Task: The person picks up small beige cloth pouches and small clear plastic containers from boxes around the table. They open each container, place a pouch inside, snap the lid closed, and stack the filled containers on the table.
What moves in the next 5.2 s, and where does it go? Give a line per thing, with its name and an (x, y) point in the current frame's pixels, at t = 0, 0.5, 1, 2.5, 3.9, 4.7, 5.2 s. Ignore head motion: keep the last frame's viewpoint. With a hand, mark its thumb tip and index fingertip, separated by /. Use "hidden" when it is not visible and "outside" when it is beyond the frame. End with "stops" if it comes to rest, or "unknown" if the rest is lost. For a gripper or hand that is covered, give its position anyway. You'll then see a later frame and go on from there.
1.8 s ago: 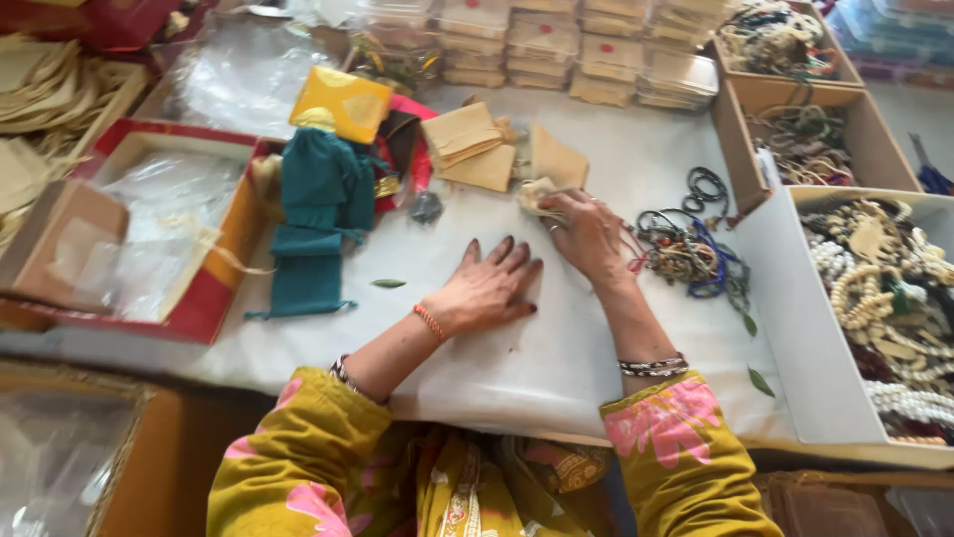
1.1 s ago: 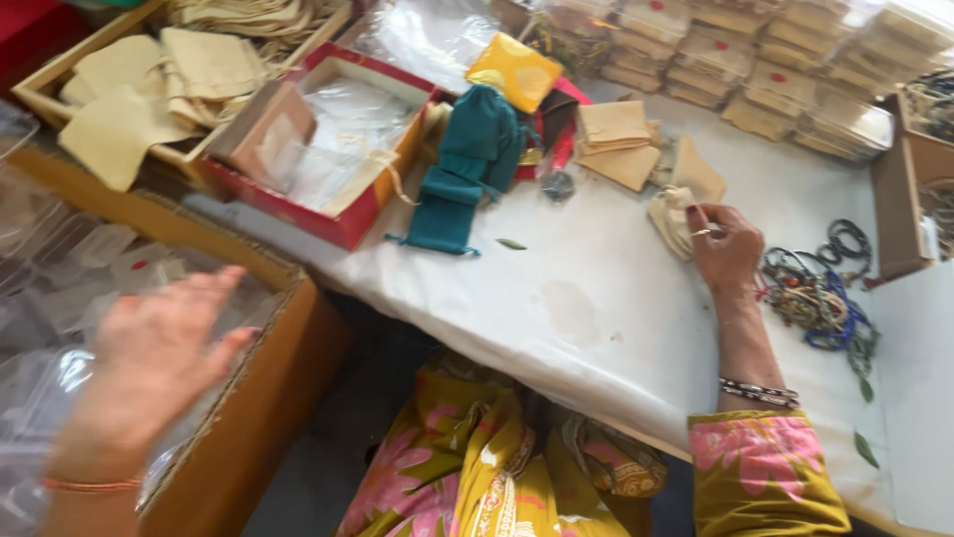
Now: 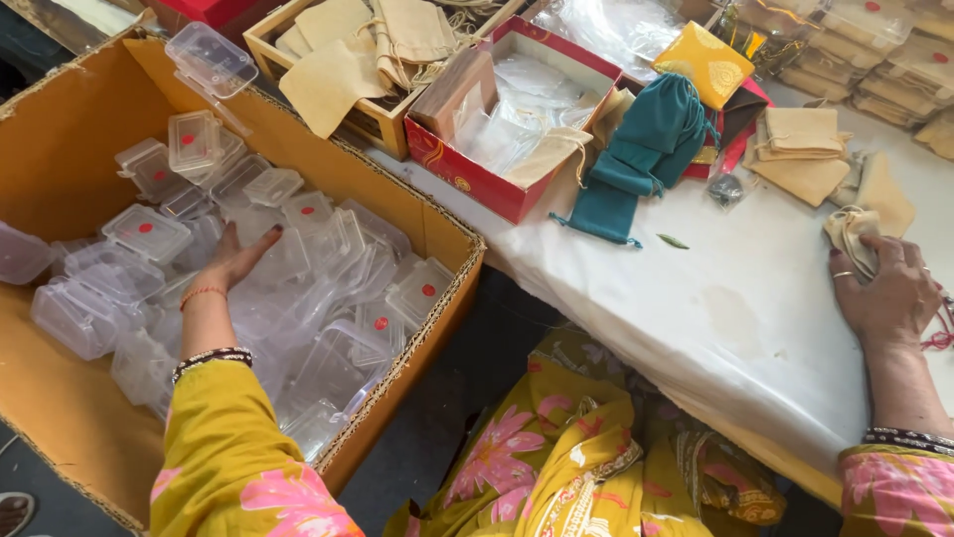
clear plastic container with red sticker: hidden hidden hidden hidden (244, 171) (578, 244) (702, 190)
left hand: (275, 233)/(233, 223) (319, 229)/(284, 213) (318, 206)/(291, 216) (716, 201)/(694, 171) (286, 197)/(259, 164) (430, 212)/(424, 185) (348, 194)/(333, 158)
right hand: (840, 260)/(871, 253) (844, 258)/(870, 253) (846, 260)/(872, 253) (850, 254)/(858, 256) (851, 264)/(865, 261) (587, 268)/(604, 213) (700, 201)/(686, 178)

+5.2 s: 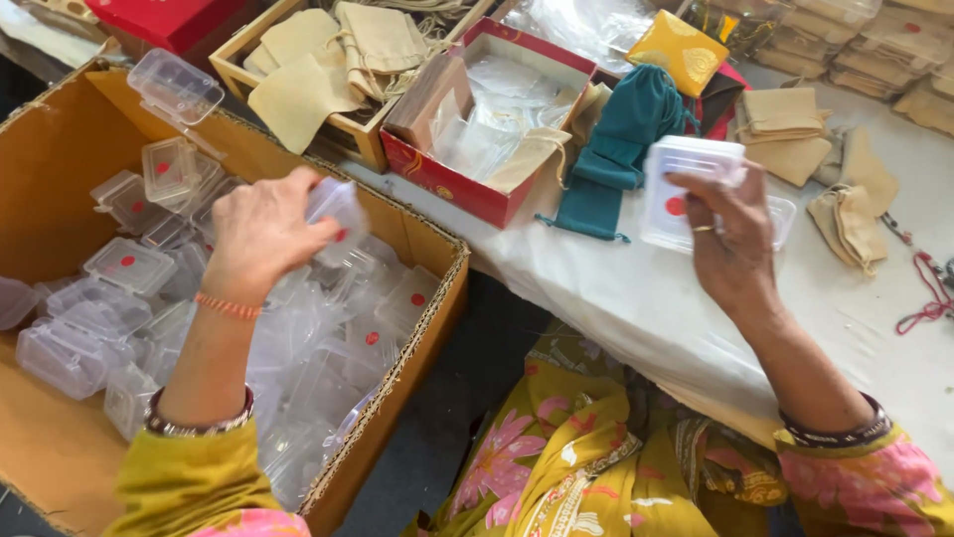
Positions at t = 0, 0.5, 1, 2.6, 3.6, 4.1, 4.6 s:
clear plastic container with red sticker: (690, 194) (749, 189) (805, 209) (806, 233) stops
clear plastic container with red sticker: (334, 218) (796, 152) (849, 196) hidden hidden hidden (899, 210)
clear plastic container with red sticker: hidden hidden hidden (279, 216) (659, 193) (834, 182) (834, 182)
left hand: (332, 224)/(313, 189) (477, 231)/(472, 179) (338, 263)/(363, 238) (280, 221)/(262, 171) (266, 203)/(247, 193) (295, 238)/(281, 232) (207, 173)/(173, 157)
right hand: (690, 204)/(673, 182) (711, 224)/(758, 195) (805, 222)/(828, 197) (854, 198)/(884, 174) unknown

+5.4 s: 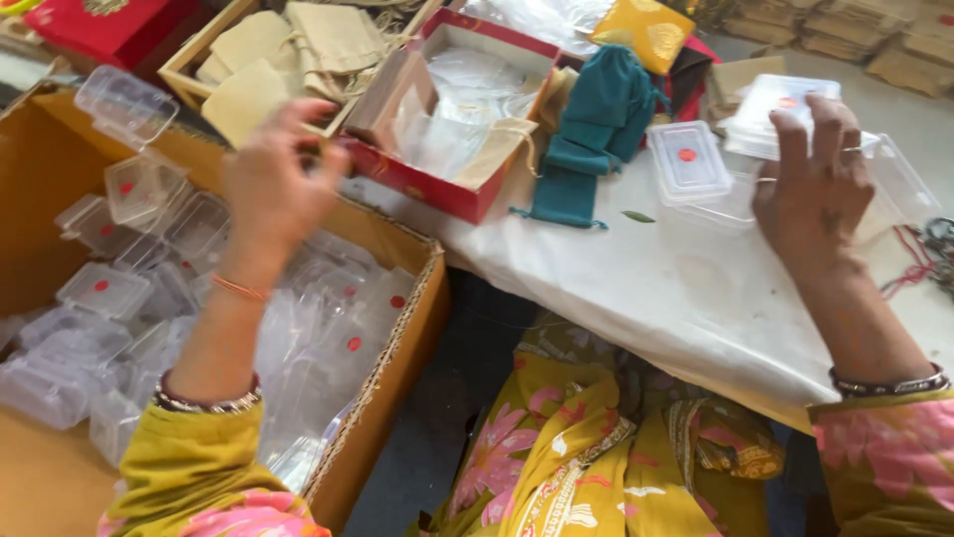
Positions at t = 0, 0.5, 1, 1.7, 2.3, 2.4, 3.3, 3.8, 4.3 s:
clear plastic container with red sticker: (689, 161) (689, 161) (689, 161) (689, 161) (689, 161) (689, 161) (689, 161) (816, 180) (730, 114)
clear plastic container: (723, 206) (723, 206) (723, 206) (723, 206) (723, 206) (723, 206) (723, 206) (723, 206) (947, 271)
clear plastic container with red sticker: (793, 189) (793, 189) (793, 189) (793, 205) (824, 197) (827, 196) outside outside outside
clear plastic container with red sticker: (784, 115) (768, 128) (768, 128) (768, 128) (768, 128) (768, 128) (820, 129) (853, 131) (768, 122)
clear plastic container with red sticker: hidden hidden (235, 256) (711, 153) (724, 104) (734, 116) (934, 128) outside outside
left hand: (338, 146)/(328, 106) (241, 297)/(194, 281) (251, 278)/(211, 266) (642, 196)/(645, 127) (689, 113)/(668, 102) (692, 119)/(679, 113) (892, 124)/(890, 118) (772, 151)/(797, 147) (703, 99)/(718, 88)

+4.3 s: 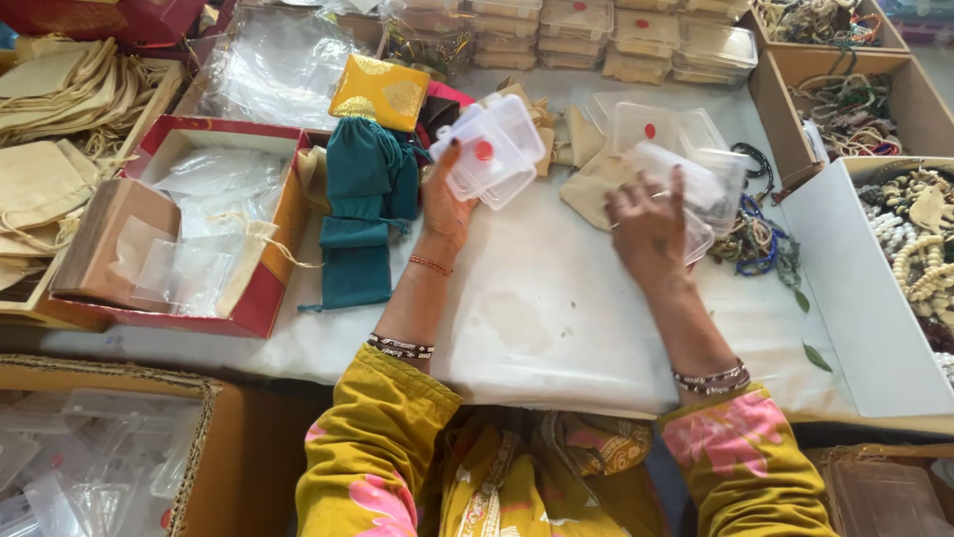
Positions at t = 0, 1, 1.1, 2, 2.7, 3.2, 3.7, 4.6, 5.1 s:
beige drawstring cloth pouch: (596, 194) (596, 194) (596, 194) (596, 194) (596, 194) (583, 201) (587, 178) (525, 170) (566, 205)
clear plastic container with red sticker: (483, 151) (603, 152) (620, 166) (520, 173) (553, 159) (512, 144) (492, 161) (474, 160) (474, 160)
clear plastic container with red sticker: (701, 182) (726, 178) stops
clear plastic container with red sticker: (508, 154) (505, 199) (511, 248) (497, 245) stops
left hand: (450, 146)/(466, 129) (517, 191)/(531, 164) (531, 212)/(548, 187) (506, 168)/(499, 132) (539, 200)/(513, 138) (502, 186)/(497, 133) (493, 175)/(476, 146) (525, 185)/(525, 150) (561, 221)/(564, 177)
right hand: (606, 211)/(606, 194) (634, 142)/(653, 117) (657, 150)/(656, 132) (510, 229)/(528, 188) (625, 161)/(599, 154) (608, 169)/(607, 156) (604, 188)/(606, 176) (584, 180)/(592, 160) (626, 175)/(619, 162)

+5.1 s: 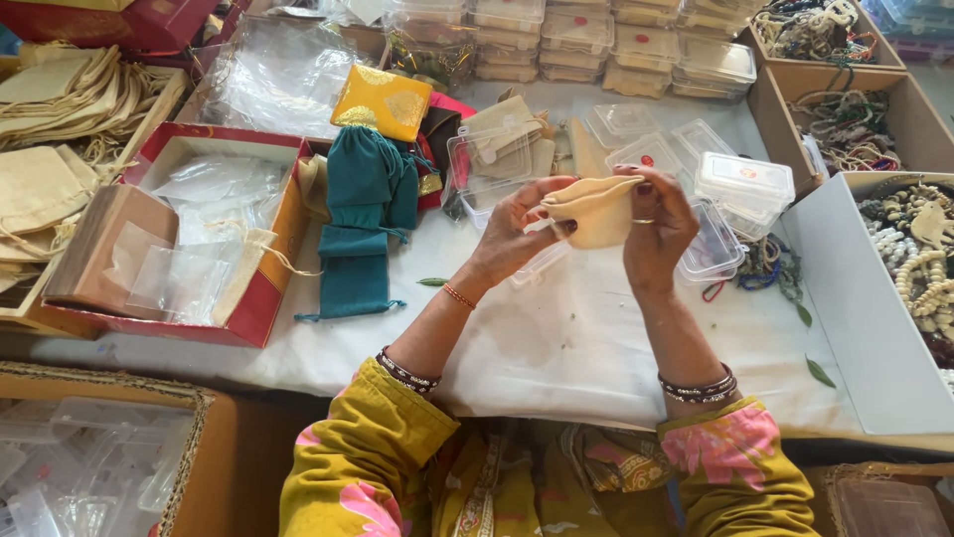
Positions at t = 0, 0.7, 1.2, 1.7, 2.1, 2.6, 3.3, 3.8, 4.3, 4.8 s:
beige drawstring cloth pouch: (593, 210) (575, 209) (564, 218) (561, 172) (572, 175) (593, 170) (534, 218) (536, 216) (556, 218) (531, 212)
clear plastic container with red sticker: (492, 172) (492, 172) (492, 172) (489, 170) (498, 163) (535, 195) (542, 193) (550, 192) (560, 209) (536, 199)
left hand: (574, 228)/(578, 185) (555, 212)/(558, 179) (534, 213)/(552, 194) (483, 166)/(490, 158) (478, 200)/(452, 163) (491, 203)/(496, 151) (501, 174)/(510, 178) (500, 172)/(506, 168) (543, 209)/(534, 175) (503, 197)/(518, 163)
right hand: (641, 184)/(634, 171) (603, 187)/(603, 177) (605, 215)/(597, 192) (578, 199)/(586, 180) (592, 179)/(586, 170) (621, 178)/(626, 168) (551, 206)/(553, 198) (548, 210)/(583, 191) (578, 197)/(579, 184) (592, 208)/(574, 163)

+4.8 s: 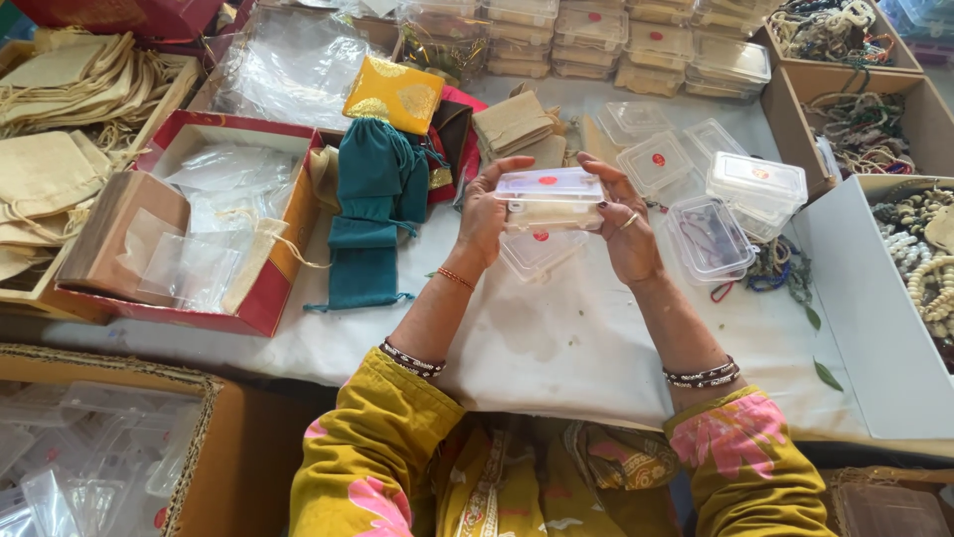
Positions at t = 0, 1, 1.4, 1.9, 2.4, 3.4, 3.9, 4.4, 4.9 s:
beige drawstring cloth pouch: (550, 210) (564, 194) (540, 190) (559, 213) (551, 200) (545, 206) (527, 205) (466, 174) (524, 258)
clear plastic container with red sticker: (550, 198) (563, 185) (541, 173) (560, 199) (551, 193) (546, 200) (530, 196) (466, 168) (524, 256)
clear plastic container with red sticker: (541, 246) (541, 246) (541, 246) (541, 246) (541, 246) (541, 246) (541, 246) (535, 238) (568, 193)
left hand: (516, 196)/(532, 162) (537, 172)/(540, 146) (511, 191)/(503, 134) (536, 213)/(520, 146) (527, 181)/(525, 147) (525, 172)/(528, 174) (497, 160)/(514, 155) (443, 161)/(440, 126) (557, 213)/(539, 149)
right hand: (606, 209)/(589, 163) (625, 186)/(598, 165) (594, 191)/(592, 183) (620, 195)/(628, 180) (597, 187)/(592, 169) (573, 203)/(582, 176) (555, 218)/(570, 198) (523, 272)/(530, 219) (566, 203)/(588, 179)

